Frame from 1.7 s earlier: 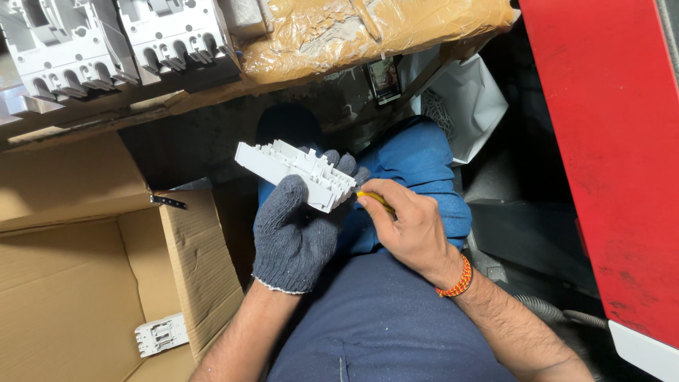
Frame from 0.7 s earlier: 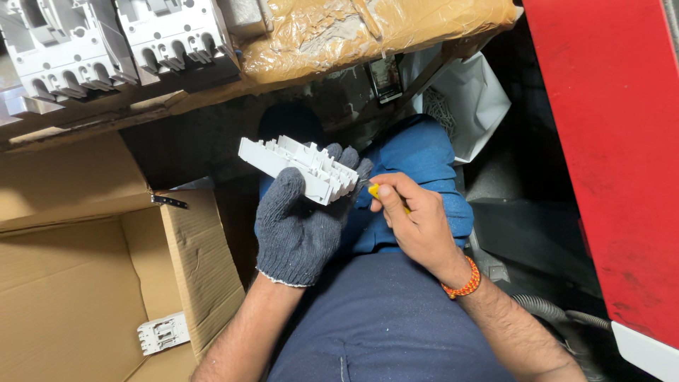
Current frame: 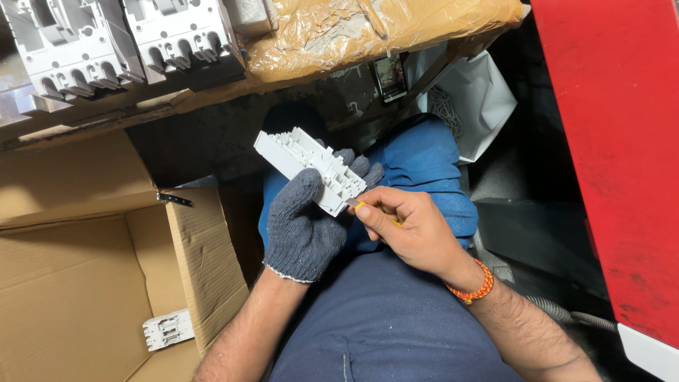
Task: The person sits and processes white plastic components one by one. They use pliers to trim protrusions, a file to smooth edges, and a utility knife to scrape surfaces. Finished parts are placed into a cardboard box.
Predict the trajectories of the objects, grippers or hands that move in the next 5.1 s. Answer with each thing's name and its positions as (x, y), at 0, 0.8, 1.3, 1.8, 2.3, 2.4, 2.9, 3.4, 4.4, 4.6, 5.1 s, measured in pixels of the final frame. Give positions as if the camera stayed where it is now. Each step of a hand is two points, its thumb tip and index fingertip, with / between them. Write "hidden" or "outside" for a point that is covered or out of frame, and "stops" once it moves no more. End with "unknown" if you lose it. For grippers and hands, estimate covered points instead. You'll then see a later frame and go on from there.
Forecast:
white plastic breaker housing: (310, 170) (310, 170) (310, 173) (363, 215) (390, 245) (390, 247) (393, 255) (384, 251) stops
yellow utility knife: (382, 215) (390, 212) (381, 233) (436, 186) (420, 191) (408, 203) (420, 143) (441, 192) (461, 185) (442, 194) (428, 194)
left hand: (308, 176)/(330, 147) (326, 182)/(327, 149) (330, 189)/(322, 153) (359, 228)/(383, 190) (391, 251)/(400, 230) (389, 256)/(399, 233) (392, 271)/(404, 250) (386, 250)/(401, 231) stops
right hand: (361, 212)/(352, 213) (364, 216)/(366, 200) (371, 234)/(371, 229) (423, 190)/(426, 175) (419, 201)/(405, 183) (409, 210)/(394, 193) (412, 152)/(417, 140) (444, 198)/(432, 183) (421, 193)/(420, 186) (417, 207)/(416, 192) (414, 202)/(413, 190)

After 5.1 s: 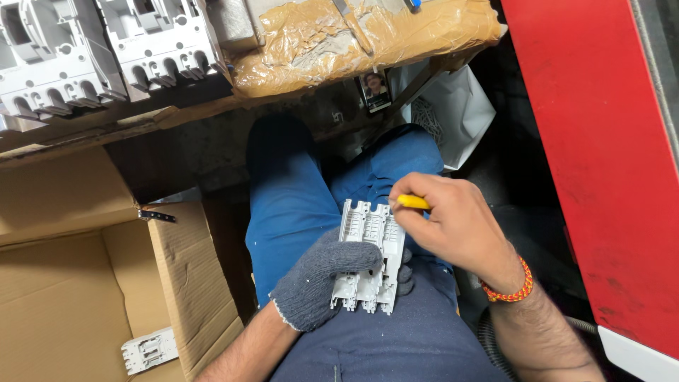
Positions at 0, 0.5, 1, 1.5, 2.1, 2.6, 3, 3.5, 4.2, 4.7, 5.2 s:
white plastic breaker housing: (369, 256) (325, 228) (321, 266) (327, 266) (334, 270) (335, 268) (328, 261) (290, 214) (299, 221) (296, 238) (302, 217)
yellow utility knife: (415, 202) (410, 216) (369, 242) (348, 253) (353, 258) (352, 255) (350, 247) (381, 225) (333, 234) (351, 247) (346, 229)
left hand: (374, 254)/(386, 238) (287, 199)/(338, 202) (317, 239)/(332, 229) (338, 247)/(343, 234) (343, 251)/(353, 233) (337, 240)/(349, 230) (327, 226)/(339, 227) (260, 202)/(302, 164) (322, 254)/(321, 233) (319, 255)/(319, 234) (322, 249)/(321, 227)
right hand: (401, 209)/(399, 197) (402, 219)/(396, 207) (379, 245)/(364, 229) (367, 259)/(352, 244) (362, 263)/(357, 253) (361, 258)/(359, 250) (364, 249)/(357, 239) (389, 237)/(377, 218) (348, 248)/(347, 234) (352, 256)/(347, 243) (351, 240)/(352, 223)

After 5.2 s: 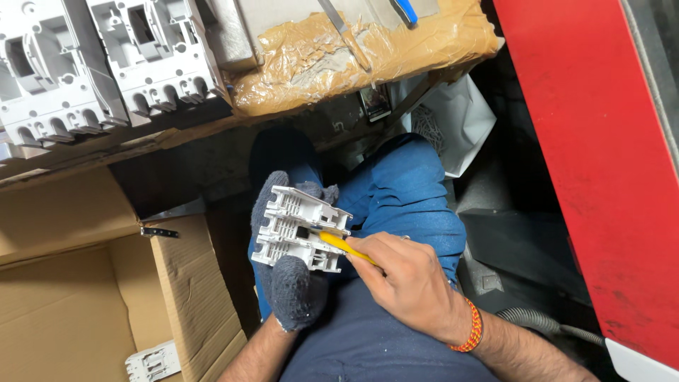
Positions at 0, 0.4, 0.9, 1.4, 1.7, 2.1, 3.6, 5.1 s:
white plastic breaker housing: (302, 229) (291, 221) (308, 215) (306, 217) (320, 220) (358, 206) (164, 256) (209, 274)
yellow utility knife: (348, 247) (391, 215) (445, 43) (362, 16) stops
left hand: (323, 260)/(322, 239) (245, 198)/(289, 170) (278, 182)/(313, 172) (279, 184)/(312, 169) (293, 184)/(312, 182) (319, 210)/(336, 202) (145, 250)/(74, 216) (145, 255)/(172, 228)
right hand: (353, 258)/(353, 241) (400, 231)/(394, 216) (443, 70)/(452, 32) (396, 66)/(400, 37) (331, 263)/(334, 195) (370, 216)/(368, 182) (360, 179)/(348, 190) (337, 209)/(327, 201)

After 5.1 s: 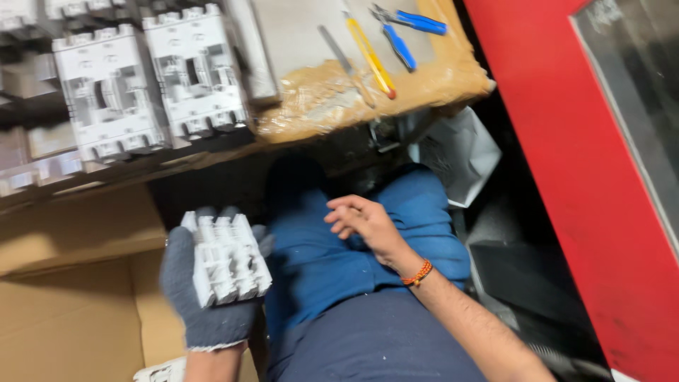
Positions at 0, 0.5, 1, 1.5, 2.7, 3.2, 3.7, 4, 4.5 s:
white plastic breaker housing: (227, 258) outside outside outside hidden hidden hidden hidden hidden
white plastic breaker housing: (108, 95) (108, 95) (108, 95) (108, 95) hidden (96, 85) (56, 256) (40, 326) (116, 323)
left hand: (178, 236)/(201, 216) outside outside outside unknown
right hand: (341, 213)/(333, 207) (341, 207)/(340, 216) (343, 208)/(342, 216) (345, 209)/(343, 217) (335, 206)/(335, 211) (335, 207)/(335, 212) (335, 204)/(335, 209) (343, 200)/(344, 204) (343, 204)/(343, 207)

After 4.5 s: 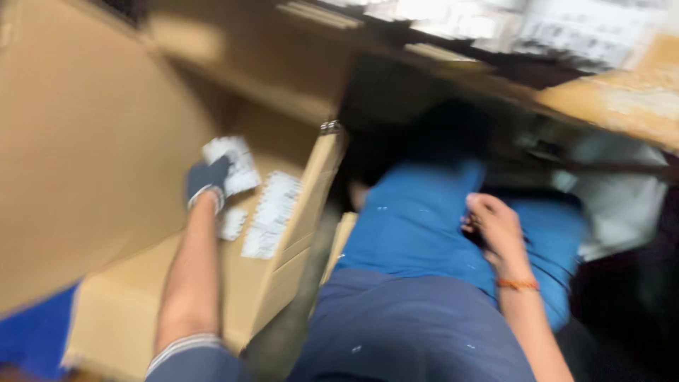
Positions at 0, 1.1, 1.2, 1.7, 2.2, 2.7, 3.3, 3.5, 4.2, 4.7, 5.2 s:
white plastic breaker housing: (233, 164) (247, 233) (248, 233) (256, 237) stops
left hand: (245, 151)/(230, 159) (243, 214)/(242, 201) (241, 214)/(240, 203) (246, 180)/(239, 178) (465, 230)/(441, 228) outside outside unknown
right hand: (468, 198)/(463, 200) (452, 218)/(447, 217) (453, 218)/(449, 218) (450, 219)/(447, 218) (444, 222)/(443, 219) (457, 224)/(450, 217) (468, 234)/(460, 223) (471, 234)/(464, 221) outside/(549, 327) outside outside

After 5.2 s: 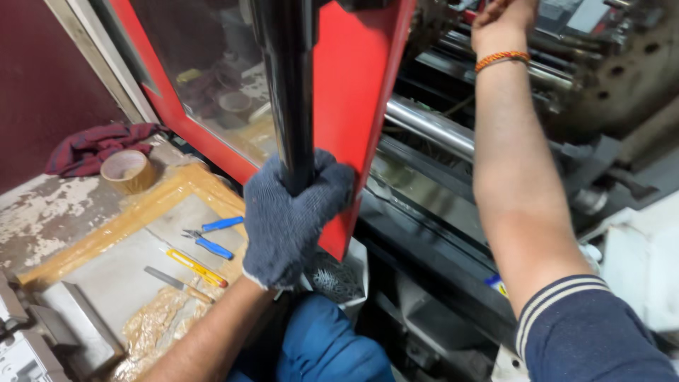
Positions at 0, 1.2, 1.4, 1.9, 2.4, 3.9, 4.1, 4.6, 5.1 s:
red sliding machine door with window: (255, 95) (284, 166) (274, 184) (300, 192) (302, 195) (425, 241) stops
left hand: (345, 173)/(334, 187) (336, 169)/(322, 146) (319, 256)/(297, 202) outside outside outside outside outside outside
right hand: outside (451, 73)/(429, 93) (424, 139)/(403, 150) (341, 222)/(327, 251) (331, 172)/(326, 194) outside outside (296, 369)/(290, 351) (188, 298)/(180, 271)

